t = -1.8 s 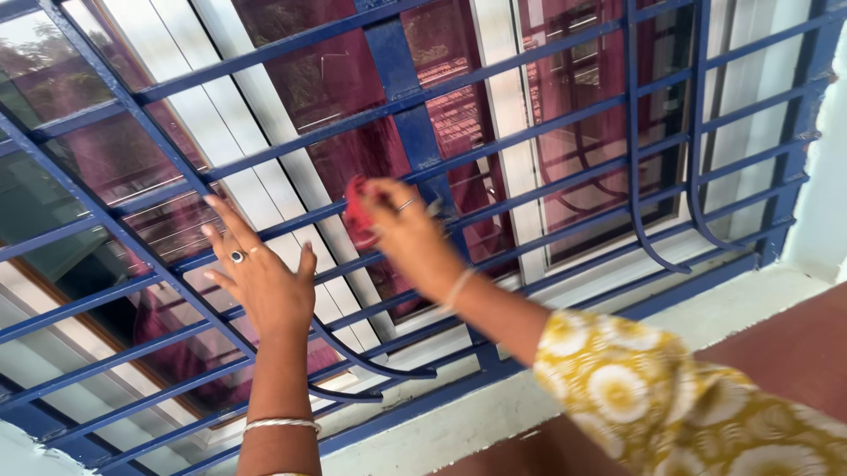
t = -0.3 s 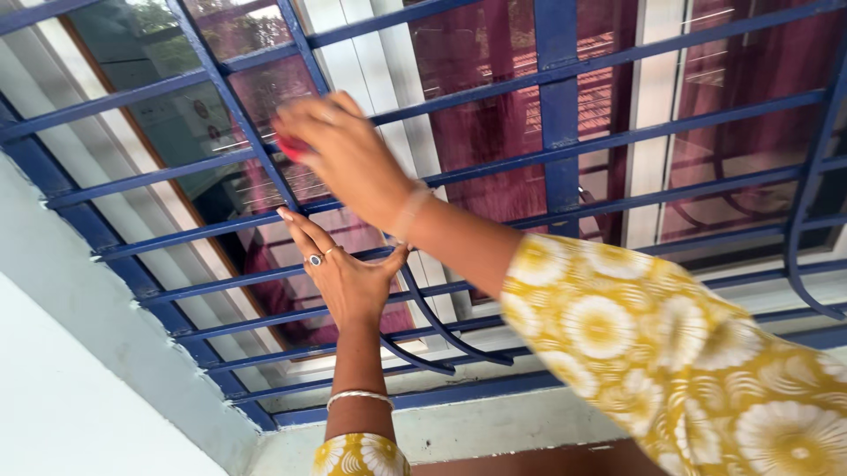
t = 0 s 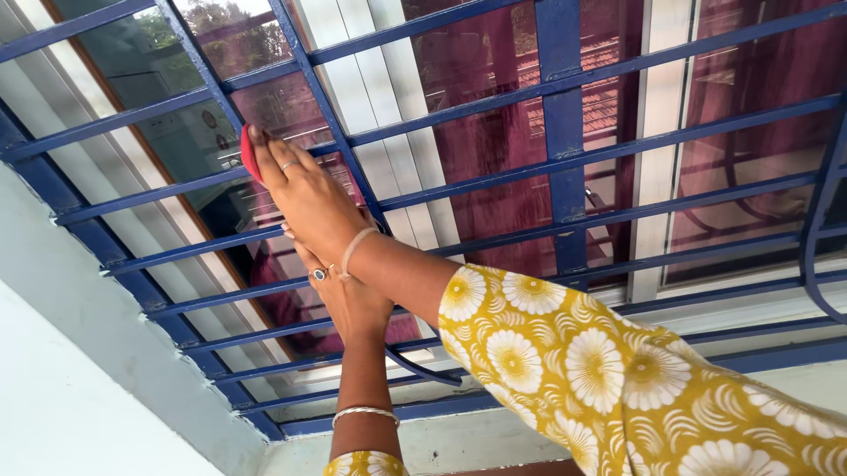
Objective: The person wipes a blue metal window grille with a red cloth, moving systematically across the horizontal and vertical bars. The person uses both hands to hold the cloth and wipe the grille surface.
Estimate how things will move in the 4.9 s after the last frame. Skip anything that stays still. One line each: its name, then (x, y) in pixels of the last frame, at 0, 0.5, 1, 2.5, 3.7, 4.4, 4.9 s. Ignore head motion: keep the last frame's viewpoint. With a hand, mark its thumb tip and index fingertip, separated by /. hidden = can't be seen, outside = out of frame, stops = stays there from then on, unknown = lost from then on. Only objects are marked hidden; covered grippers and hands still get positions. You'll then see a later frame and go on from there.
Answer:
red patterned cloth: (251, 156) (296, 189) (282, 214) (332, 275) (388, 228) (406, 269) (387, 287)
left hand: (390, 249)/(329, 216) (420, 257)/(305, 223) (414, 266)/(322, 248) (376, 308)/(335, 268) (403, 321)/(317, 273) (405, 324)/(314, 274) (382, 320)/(313, 267)
right hand: (295, 198)/(259, 134) (286, 206)/(287, 192) (301, 274)/(291, 222) (345, 292)/(340, 268) (384, 226)/(366, 203) (413, 233)/(399, 218) (394, 261)/(406, 250)

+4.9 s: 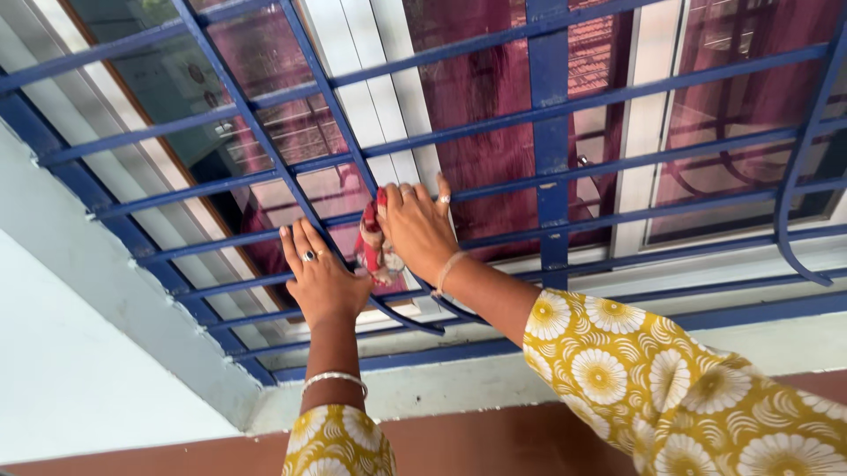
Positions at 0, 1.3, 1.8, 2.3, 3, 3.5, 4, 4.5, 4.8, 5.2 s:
red patterned cloth: (373, 238) (335, 266) (367, 269) (400, 271) (450, 271) (469, 282) (517, 250) (564, 219) (601, 223) (561, 177)
left hand: (369, 271)/(300, 217) (356, 260)/(325, 220) (355, 261)/(311, 214) (402, 279)/(350, 225) (430, 270)/(392, 249) (436, 272)/(391, 247) (518, 268)/(469, 226) (573, 235)/(546, 210) (587, 233)/(541, 197) (575, 225)/(553, 225)
right hand: (381, 213)/(392, 202) (345, 267)/(322, 238) (368, 277)/(362, 254) (406, 283)/(402, 272) (464, 268)/(456, 246) (487, 260)/(486, 248) (532, 262)/(515, 242) (580, 229)/(555, 202) (611, 225)/(591, 196) (571, 177)/(548, 143)

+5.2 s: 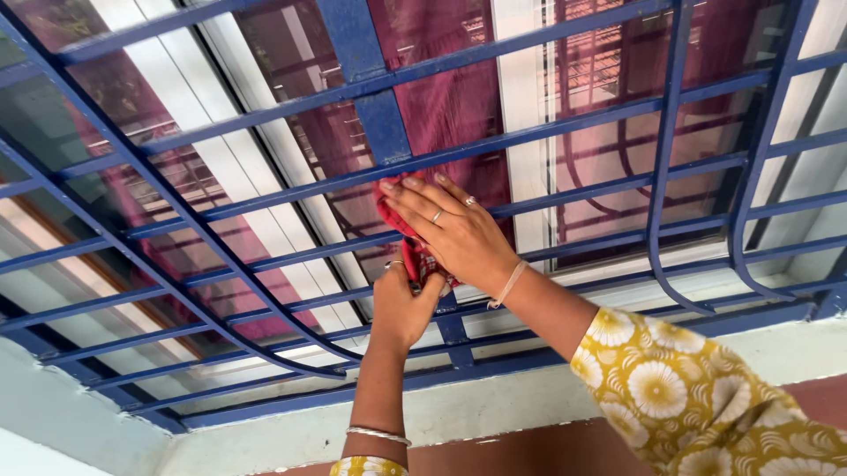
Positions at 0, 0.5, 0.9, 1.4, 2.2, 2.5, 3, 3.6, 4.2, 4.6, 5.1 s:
red patterned cloth: (408, 231) (470, 242) (431, 246) (430, 241) (466, 279) (464, 278) (567, 260) (671, 180) (646, 164) (594, 183) (677, 177)
left hand: (440, 273)/(425, 269) (439, 274)/(420, 257) (429, 268)/(410, 254) (435, 268)/(405, 248) (455, 299)/(420, 252) (472, 296)/(435, 253) (535, 289)/(525, 239) (610, 263)/(588, 220) (620, 270)/(597, 239) (602, 270)/(593, 241) (621, 268)/(599, 234)
right hand: (420, 229)/(389, 198) (501, 247)/(473, 214) (450, 256)/(423, 230) (453, 257)/(429, 226) (483, 274)/(476, 262) (475, 270)/(474, 261) (577, 265)/(580, 244) (677, 213)/(688, 172) (659, 199)/(642, 155) (577, 238)/(597, 190) (687, 218)/(690, 169)

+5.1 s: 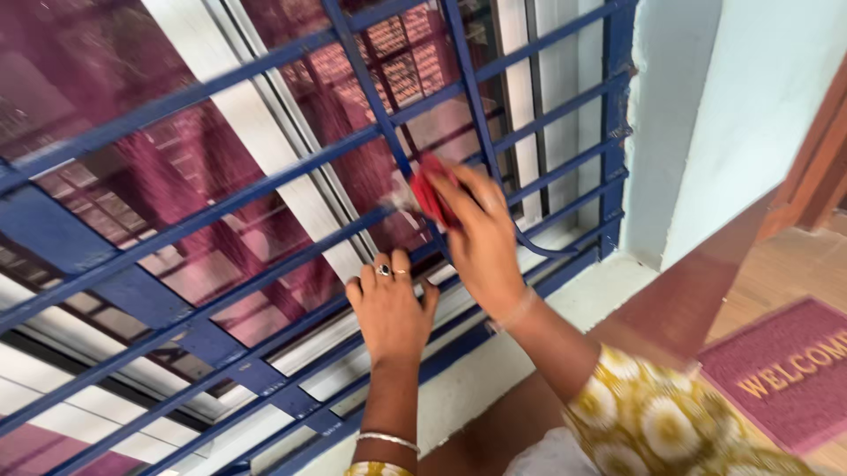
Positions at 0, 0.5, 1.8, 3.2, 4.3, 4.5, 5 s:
red patterned cloth: (429, 192) (452, 169) (473, 245) (458, 273) (431, 306) (422, 297) (319, 376)
left hand: (429, 282)/(400, 257) (425, 280)/(400, 261) (422, 279)/(397, 257) (420, 283)/(397, 254) (436, 338)/(411, 291) (390, 362)/(367, 330) (292, 418)/(246, 395)
right hand: (452, 226)/(433, 183) (472, 191)/(467, 150) (490, 255)/(482, 231) (458, 292)/(448, 268) (444, 318)/(434, 302) (441, 308)/(424, 293) (347, 384)/(319, 383)

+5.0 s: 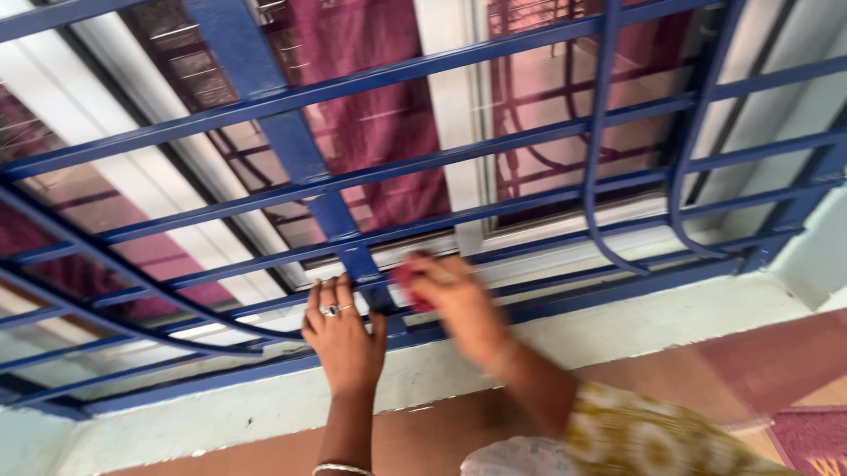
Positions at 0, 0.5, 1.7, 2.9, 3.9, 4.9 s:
red patterned cloth: (414, 282) (386, 290) (280, 315) (303, 299) (166, 354) (95, 307)
left hand: (374, 310)/(341, 274) (382, 319)/(342, 272) (245, 333)/(211, 296) (236, 356)/(168, 308) (220, 324)/(206, 302) (94, 316)/(13, 293)
right hand: (437, 299)/(413, 288) (395, 291)/(381, 279) (295, 329)/(274, 307) (315, 317)/(292, 287) (239, 324)/(241, 311) (166, 290)/(101, 265)

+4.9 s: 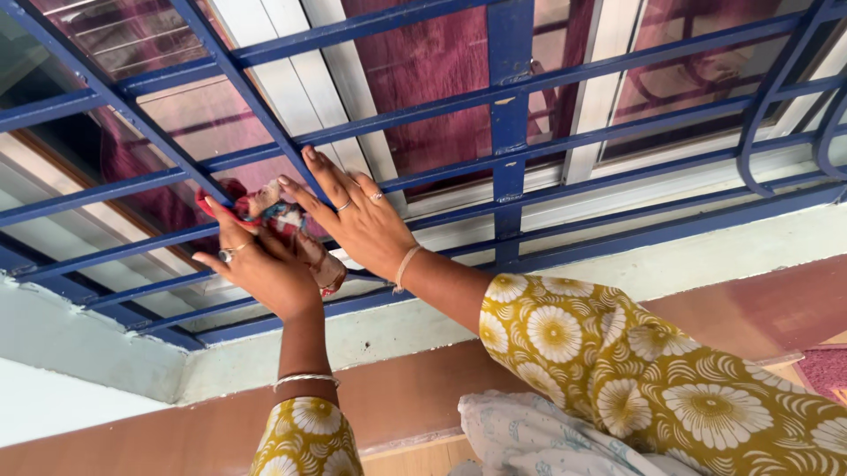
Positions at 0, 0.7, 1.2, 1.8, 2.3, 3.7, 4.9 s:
red patterned cloth: (267, 222) (253, 205) (306, 255) (290, 279) (296, 251) (304, 259) (346, 211)
left hand: (262, 232)/(205, 203) (235, 197)/(233, 198) (286, 261)/(278, 246) (285, 251)/(284, 254) (254, 245)/(283, 218) (301, 253)/(274, 258) (334, 240)/(306, 192)
right hand: (328, 207)/(284, 177) (324, 211)/(301, 194) (328, 210)/(299, 192) (331, 219)/(295, 193) (328, 217)/(295, 192) (341, 225)/(304, 195) (359, 227)/(353, 209)

